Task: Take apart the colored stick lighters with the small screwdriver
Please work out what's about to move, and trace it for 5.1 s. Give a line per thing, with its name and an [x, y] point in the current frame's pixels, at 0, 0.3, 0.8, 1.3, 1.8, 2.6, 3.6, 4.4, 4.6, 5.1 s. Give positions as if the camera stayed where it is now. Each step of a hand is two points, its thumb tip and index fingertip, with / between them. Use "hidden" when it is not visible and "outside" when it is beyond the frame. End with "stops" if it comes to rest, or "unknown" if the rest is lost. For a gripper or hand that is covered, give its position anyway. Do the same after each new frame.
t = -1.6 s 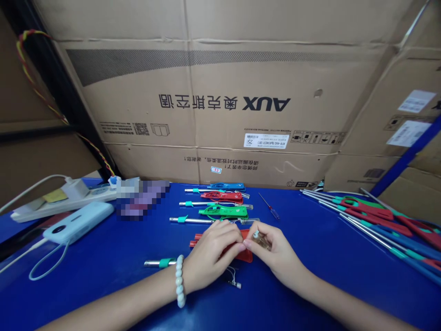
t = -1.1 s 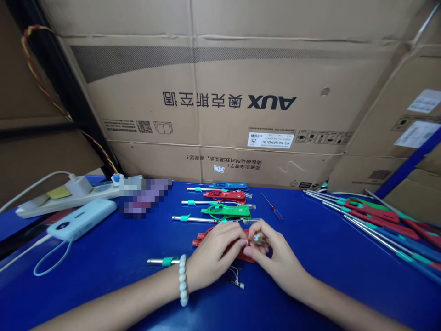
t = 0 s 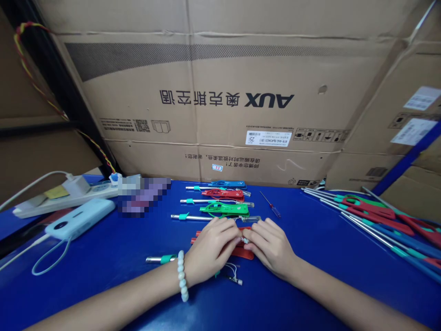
clear lighter fuel tank: [247, 241] [246, 245] [246, 249] [250, 232] [251, 230] [246, 238] [241, 249] stops
left hand: [240, 236]/[239, 247] [237, 241]/[237, 251] [238, 245]/[239, 256] [242, 243]/[241, 250] [243, 270]/[239, 267] [231, 242]/[231, 249] [233, 246]/[232, 256] [231, 248]/[230, 259] stops
right hand: [247, 243]/[244, 237] [245, 249]/[243, 241] [246, 253]/[245, 246] [249, 233]/[247, 233] [251, 230]/[248, 232] [251, 238]/[244, 238] [247, 249]/[242, 255] [246, 250]/[240, 256] stops

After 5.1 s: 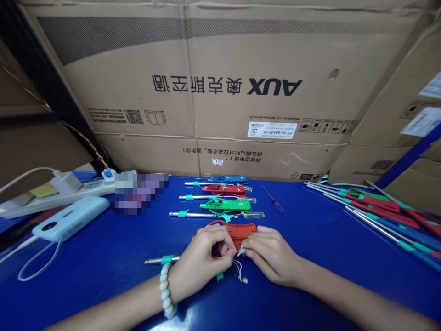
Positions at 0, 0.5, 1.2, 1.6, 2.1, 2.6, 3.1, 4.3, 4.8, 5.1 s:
red lighter casing half (inner tray): [236, 245] [236, 245] [236, 245] [236, 245] [236, 245] [230, 248] [234, 246] [227, 249] stops
metal lighter nozzle tube with green collar and wires: [173, 259] [173, 260] [173, 263] [172, 263] [187, 262] [210, 264] [212, 249] [208, 241] [210, 244] [210, 245]
clear lighter fuel tank: [243, 250] [243, 250] [242, 254] [242, 254] [244, 255] [249, 251] [257, 238] [245, 242] stops
left hand: [232, 250]/[230, 260] [233, 249]/[230, 260] [234, 252]/[233, 264] [235, 252]/[233, 263] [196, 253]/[200, 252] [203, 261]/[218, 262] [210, 250]/[224, 249] [199, 237]/[212, 241] [204, 243]/[212, 249] [204, 244]/[208, 251]
right hand: [248, 252]/[241, 255] [248, 252]/[242, 256] [247, 257]/[241, 260] [246, 256]/[243, 260] [242, 264]/[245, 260] [253, 252]/[255, 257] [254, 244]/[254, 240] [251, 243]/[246, 243] stops

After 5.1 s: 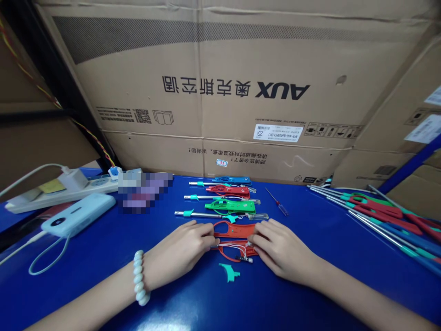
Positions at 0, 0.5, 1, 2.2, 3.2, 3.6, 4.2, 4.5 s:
metal lighter nozzle tube with green collar and wires: [216, 245] [162, 246] [166, 247] [187, 233] [184, 238] [183, 239] [182, 244] [181, 247]
left hand: [210, 243]/[214, 251] [212, 247]/[218, 247] [212, 253]/[228, 244] [224, 253]/[236, 245] [220, 254]/[235, 246] [219, 257]/[235, 248] [219, 258]/[237, 249] [225, 255]/[237, 249]
right hand: [258, 244]/[252, 244] [256, 247]/[247, 244] [252, 249]/[244, 246] [254, 253]/[242, 248] [252, 252]/[240, 247] [253, 253]/[240, 248] [257, 246]/[243, 239] [250, 263]/[252, 258]

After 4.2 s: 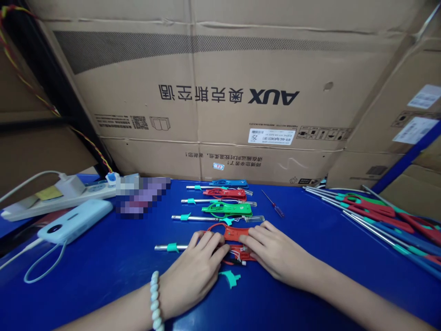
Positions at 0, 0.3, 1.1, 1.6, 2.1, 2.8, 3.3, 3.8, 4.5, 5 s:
metal lighter nozzle tube with green collar and wires: [178, 247] [177, 250] [175, 253] [175, 254] [172, 261] [153, 262] [157, 258] [166, 257] stops
green plastic lighter trigger: [231, 278] [231, 278] [231, 278] [231, 278] [233, 280] [228, 254] [231, 252] stops
left hand: [215, 261]/[233, 252] [221, 258]/[233, 251] [221, 258]/[231, 257] [222, 259]/[230, 256] [229, 278]/[238, 276] [227, 253]/[230, 255] [231, 250]/[232, 252] [231, 250]/[232, 251] [228, 244]/[236, 246] [226, 244]/[236, 249]
right hand: [252, 248]/[239, 241] [246, 265]/[248, 260] [249, 248]/[247, 253] [250, 251]/[245, 256] [247, 251]/[247, 257] [245, 248]/[247, 256] [245, 248]/[246, 254] [245, 251]/[245, 255] [244, 247]/[245, 252] [244, 249]/[245, 256]

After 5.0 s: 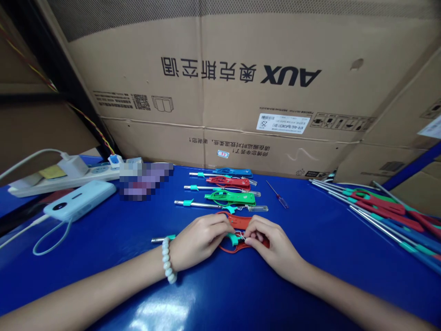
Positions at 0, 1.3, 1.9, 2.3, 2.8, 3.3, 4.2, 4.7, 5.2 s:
red lighter casing half (cover): [237, 222] [237, 222] [237, 222] [237, 222] [237, 223] [238, 219] [240, 221] [238, 235] [238, 237]
metal lighter nozzle tube with green collar and wires: [169, 239] [177, 239] [177, 239] [176, 231] [176, 231] [175, 230] [160, 229] [164, 229] [165, 227]
left hand: [229, 231]/[238, 236] [237, 242]/[228, 247] [236, 250]/[230, 248] [230, 249]/[225, 245] [229, 249]/[227, 245] [230, 249]/[228, 243] [222, 224]/[225, 229] [225, 241]/[227, 241] [227, 245]/[231, 235]
right hand: [246, 237]/[247, 243] [251, 248]/[248, 253] [252, 237]/[247, 243] [256, 229]/[248, 230] [257, 219]/[252, 219] [261, 215]/[259, 219] [257, 225]/[253, 218] [248, 241]/[243, 232] [246, 243]/[240, 231]

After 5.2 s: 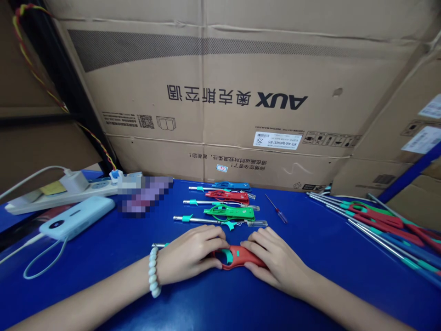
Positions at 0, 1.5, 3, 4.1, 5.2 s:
red lighter casing half (inner tray): [238, 263] [237, 264] [230, 248] [231, 248] [233, 254]
red lighter casing half (cover): [238, 255] [238, 256] [230, 244] [231, 244] [233, 249]
metal lighter nozzle tube with green collar and wires: [165, 246] [165, 246] [172, 218] [167, 226] [170, 226]
left hand: [227, 263]/[232, 253] [226, 266]/[227, 257] [218, 258]/[223, 229] [214, 242]/[206, 248] [213, 246]/[208, 248]
right hand: [247, 262]/[240, 248] [245, 264]/[241, 254] [246, 257]/[246, 255] [247, 255]/[245, 247] [249, 261]/[246, 259]

